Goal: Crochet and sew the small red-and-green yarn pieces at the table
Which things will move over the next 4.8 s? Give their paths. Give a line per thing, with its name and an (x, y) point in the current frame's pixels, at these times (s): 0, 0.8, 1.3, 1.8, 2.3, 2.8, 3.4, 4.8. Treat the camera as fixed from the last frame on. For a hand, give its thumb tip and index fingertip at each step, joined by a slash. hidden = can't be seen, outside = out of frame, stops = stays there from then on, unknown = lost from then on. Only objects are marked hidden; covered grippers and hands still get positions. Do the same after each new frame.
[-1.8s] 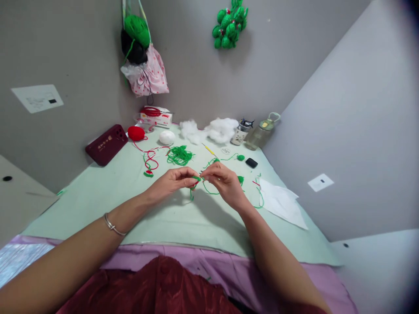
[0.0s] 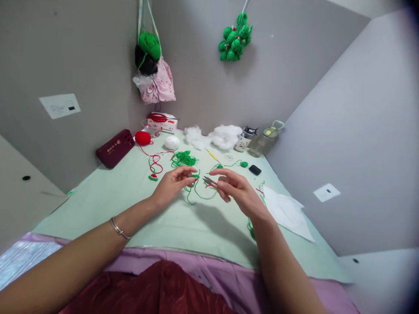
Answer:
small red-and-green crochet piece: (194, 178) (197, 184) (195, 184) (197, 181) (194, 179) (198, 184) (196, 183) (196, 187)
left hand: (196, 179)/(195, 174) (199, 186)/(195, 184) (198, 187)/(198, 184) (198, 184)/(193, 184) (196, 181)/(189, 180) (201, 188)/(200, 184) (199, 184)/(200, 183) (199, 188)/(200, 188)
right hand: (220, 183)/(212, 178) (204, 185)/(201, 185) (201, 187)/(198, 186) (202, 186)/(202, 188) (206, 185)/(207, 190) (202, 186)/(202, 188) (208, 183)/(205, 184) (210, 183)/(205, 185)

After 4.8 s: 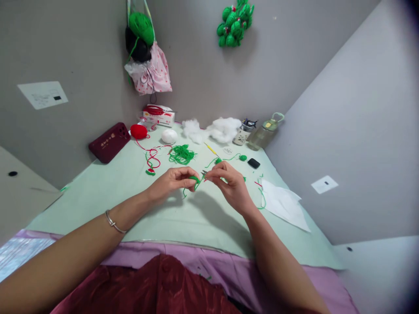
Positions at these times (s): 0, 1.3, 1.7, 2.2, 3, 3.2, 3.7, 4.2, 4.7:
sewing needle with green yarn: (203, 178) (251, 165) (212, 177) (206, 181) (202, 180) (201, 180) (199, 183) (245, 158) (206, 176)
left hand: (198, 182)/(198, 182) (197, 188)/(191, 186) (201, 186)/(199, 183) (200, 186)/(201, 184) (200, 184)/(200, 184) (199, 183)/(198, 183) (201, 188)/(196, 186) (199, 184)/(196, 182) (198, 182)/(200, 180)
right hand: (209, 176)/(204, 179) (265, 155)/(263, 159) (219, 175)/(217, 177) (213, 179)/(208, 182) (206, 181)/(203, 182) (204, 179)/(201, 180) (205, 181)/(201, 182) (252, 155)/(250, 158) (214, 176)/(208, 177)

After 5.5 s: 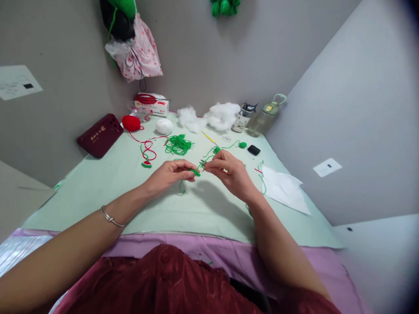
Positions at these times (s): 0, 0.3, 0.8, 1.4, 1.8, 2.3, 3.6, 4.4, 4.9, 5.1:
small red-and-green crochet piece: (195, 174) (195, 173) (195, 173) (195, 174) (195, 175) (194, 174) (196, 173) (183, 168) stops
left hand: (196, 174)/(196, 172) (196, 174)/(198, 173) (195, 173)/(196, 172) (196, 173)/(196, 173) (195, 174)/(197, 173) (196, 175)/(196, 173) (198, 174)/(193, 175) (191, 169)/(184, 169) stops
right hand: (209, 168)/(204, 171) (207, 168)/(202, 170) (207, 167)/(203, 169) (208, 168)/(204, 170) (205, 169)/(202, 171) (200, 171)/(200, 173) stops

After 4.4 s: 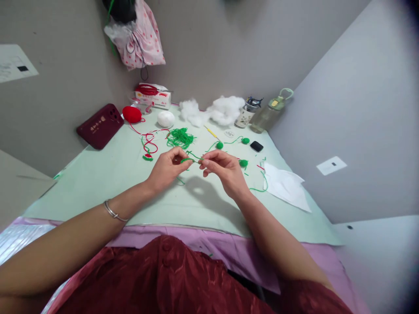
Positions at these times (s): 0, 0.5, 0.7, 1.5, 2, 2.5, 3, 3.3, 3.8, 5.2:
small red-and-green crochet piece: (185, 161) (185, 161) (184, 160) (186, 162) (182, 160) (179, 158) (192, 161) (195, 162) (195, 163) (197, 166)
left hand: (194, 162)/(186, 162) (194, 161)/(186, 162) (193, 160)/(186, 161) (197, 165)/(192, 164) (194, 162)/(189, 161) (193, 161)/(190, 162) (195, 162)/(191, 164) (197, 163)/(195, 164) (195, 161)/(196, 162) (199, 166)/(195, 168)
right hand: (204, 162)/(203, 162) (202, 162)/(203, 164) (201, 164)/(201, 165) (202, 166)/(202, 166) (200, 168)/(201, 169) (204, 167)/(204, 168) (204, 170)/(205, 171) (205, 170)/(206, 171) (204, 164)/(204, 165) (206, 163)/(199, 166)

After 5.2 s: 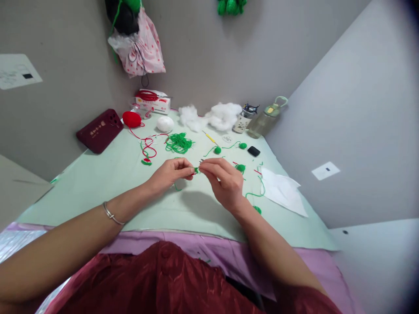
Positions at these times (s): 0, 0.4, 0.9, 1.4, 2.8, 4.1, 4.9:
sewing needle with green yarn: (200, 168) (222, 177) (241, 154) (205, 168) (202, 173) (239, 154) (203, 170)
right hand: (204, 168)/(197, 171) (235, 149)/(230, 160) (252, 142)/(249, 145) (208, 170)/(205, 170) (203, 174)/(202, 174) (258, 140)/(250, 146) (211, 170)/(205, 174)

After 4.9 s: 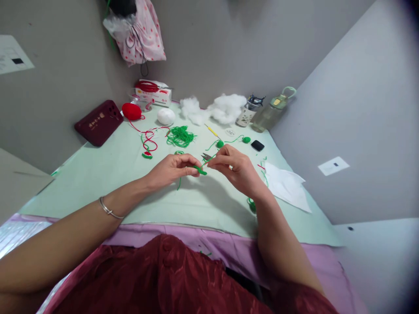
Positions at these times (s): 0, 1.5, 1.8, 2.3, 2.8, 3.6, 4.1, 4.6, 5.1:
sewing needle with green yarn: (206, 164) (204, 162) (246, 141) (205, 164) (205, 164) (204, 166) (201, 162) (198, 163) (211, 165)
right hand: (213, 164)/(207, 168) (209, 161)/(206, 163) (260, 133)/(255, 139) (212, 162)/(207, 164) (214, 162)/(207, 165) (211, 164)/(205, 166) (205, 166)/(197, 155) (200, 168)/(198, 169) (221, 156)/(218, 160)

